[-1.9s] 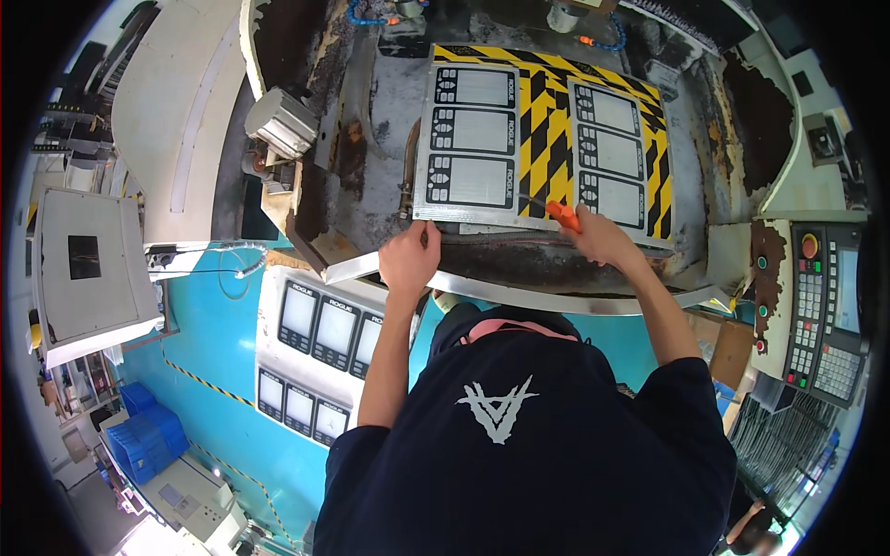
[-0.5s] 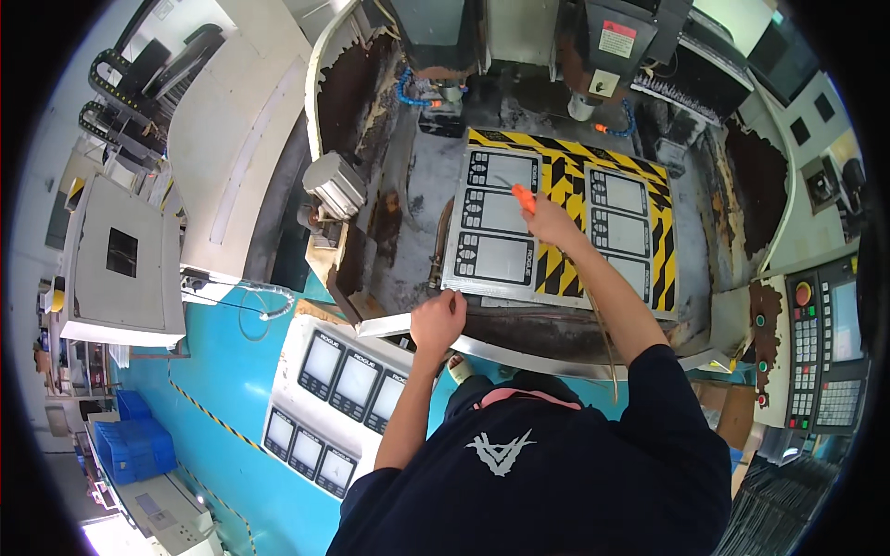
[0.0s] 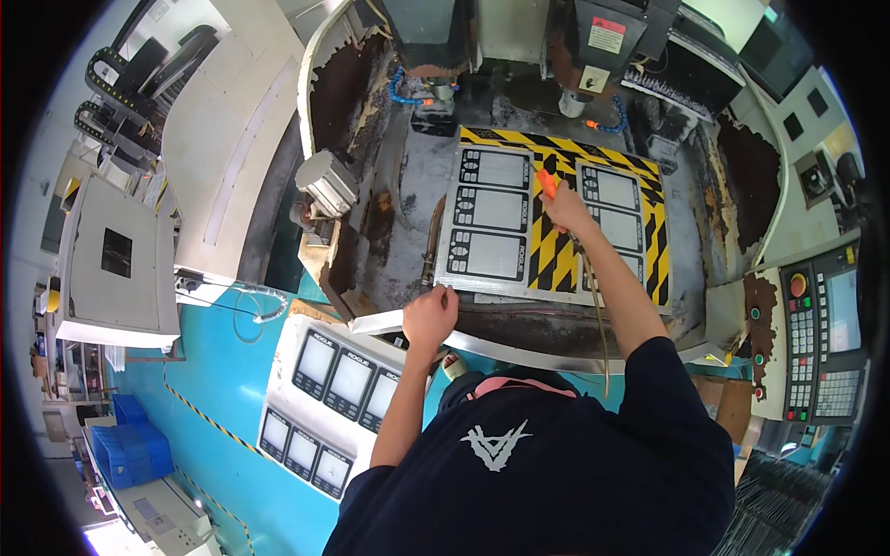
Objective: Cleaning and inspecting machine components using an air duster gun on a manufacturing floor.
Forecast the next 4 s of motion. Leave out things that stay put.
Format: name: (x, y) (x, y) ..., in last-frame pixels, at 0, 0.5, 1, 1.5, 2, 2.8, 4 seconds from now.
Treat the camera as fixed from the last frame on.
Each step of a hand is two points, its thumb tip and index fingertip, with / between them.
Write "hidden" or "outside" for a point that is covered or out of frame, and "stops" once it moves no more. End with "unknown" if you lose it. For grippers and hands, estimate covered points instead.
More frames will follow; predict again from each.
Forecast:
orange air duster gun: (548, 183) (548, 207) (558, 256) (638, 266) (628, 297) (643, 323) (669, 306)
right hand: (539, 195)/(556, 193) (546, 221)/(560, 219) (558, 268)/(571, 267) (629, 283)/(626, 289) (631, 313)/(645, 315) (648, 341)/(659, 342) (666, 322)/(674, 329)

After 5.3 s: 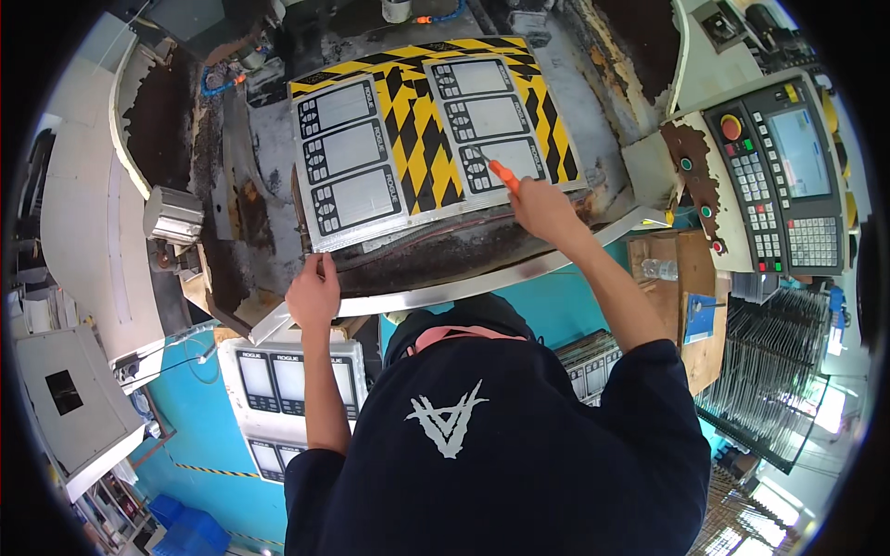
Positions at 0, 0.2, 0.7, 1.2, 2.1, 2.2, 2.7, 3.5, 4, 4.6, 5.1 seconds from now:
orange air duster gun: (505, 175) (504, 174) (493, 141) (507, 140) (506, 161) (512, 141) (507, 141) (535, 184) (537, 203) (509, 139) (492, 123)
right hand: (519, 201)/(531, 202) (512, 191)/(526, 191) (498, 165)/(513, 165) (511, 160)/(527, 161) (518, 176)/(529, 175) (519, 166)/(531, 165) (517, 164)/(528, 162) (548, 203)/(558, 202) (551, 218)/(564, 216) (526, 156)/(533, 157) (507, 138)/(515, 142)

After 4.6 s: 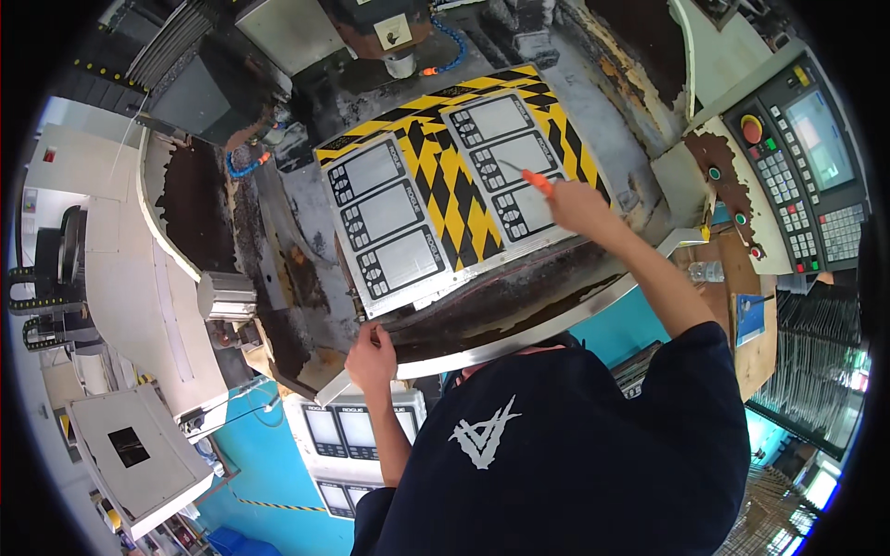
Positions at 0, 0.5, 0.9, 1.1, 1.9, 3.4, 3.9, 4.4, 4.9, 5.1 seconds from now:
orange air duster gun: (540, 182) (521, 167) (537, 170) (506, 163) (519, 119) (533, 115) (551, 119) (566, 135) (578, 144) (577, 142)
right hand: (559, 197)/(566, 196) (538, 181)/(546, 182) (550, 183)/(560, 188) (515, 178)/(527, 178) (518, 140)/(528, 145) (536, 128)/(548, 135) (557, 135)/(568, 140) (574, 146)/(585, 147) (584, 161)/(596, 164) (584, 163)/(594, 165)

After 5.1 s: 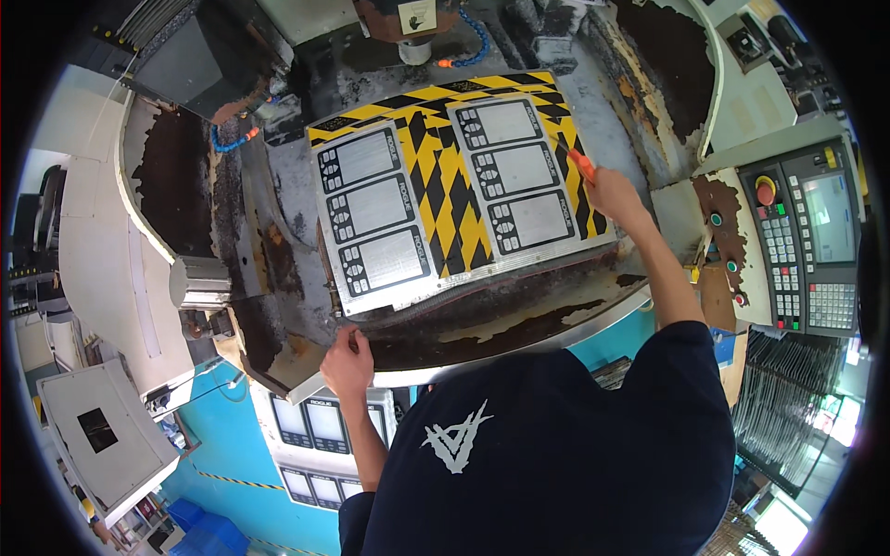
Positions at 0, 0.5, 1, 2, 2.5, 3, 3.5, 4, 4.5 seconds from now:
orange air duster gun: (583, 165) (601, 197) (565, 217) (532, 146) (569, 246) (618, 277) (583, 355) (532, 392) (516, 389)
left hand: (358, 335)/(355, 331) (358, 336)/(355, 332) (357, 335)/(354, 332) (357, 333)/(355, 330) (357, 329)/(355, 329) (367, 329)/(365, 325) (571, 395)/(596, 347) (516, 387)/(520, 381) (504, 390)/(498, 389)
right hand: (587, 189)/(596, 192) (605, 212)/(617, 217) (574, 234)/(587, 238) (531, 164)/(543, 170) (574, 267)/(591, 273) (622, 297)/(632, 304) (576, 382)/(586, 355) (626, 387)/(631, 384) (639, 367)/(638, 382)

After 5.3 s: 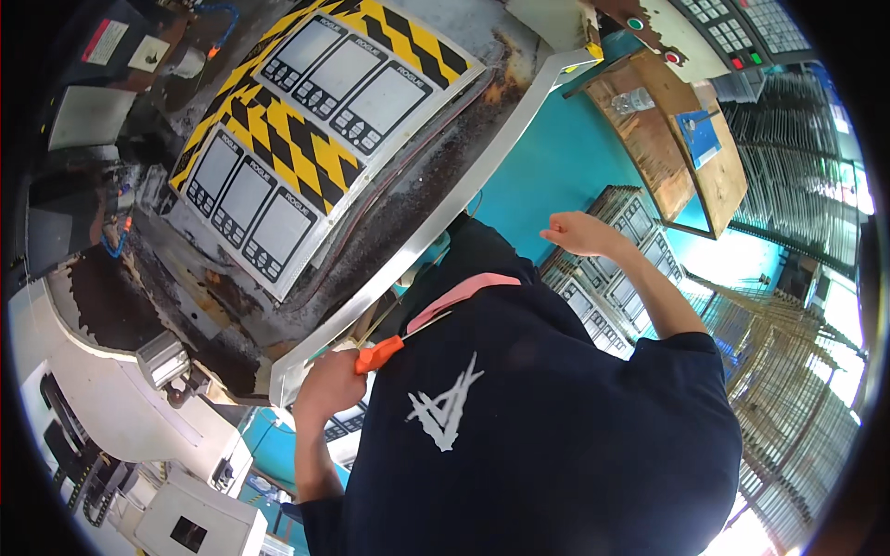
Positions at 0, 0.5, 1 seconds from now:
orange air duster gun: (380, 354) (320, 411) (364, 359)
left hand: (358, 372)/(358, 366) (321, 418)/(324, 411) (341, 380)/(350, 365)
right hand: (544, 234)/(561, 238) (523, 236)/(539, 236) (514, 225)/(527, 239)

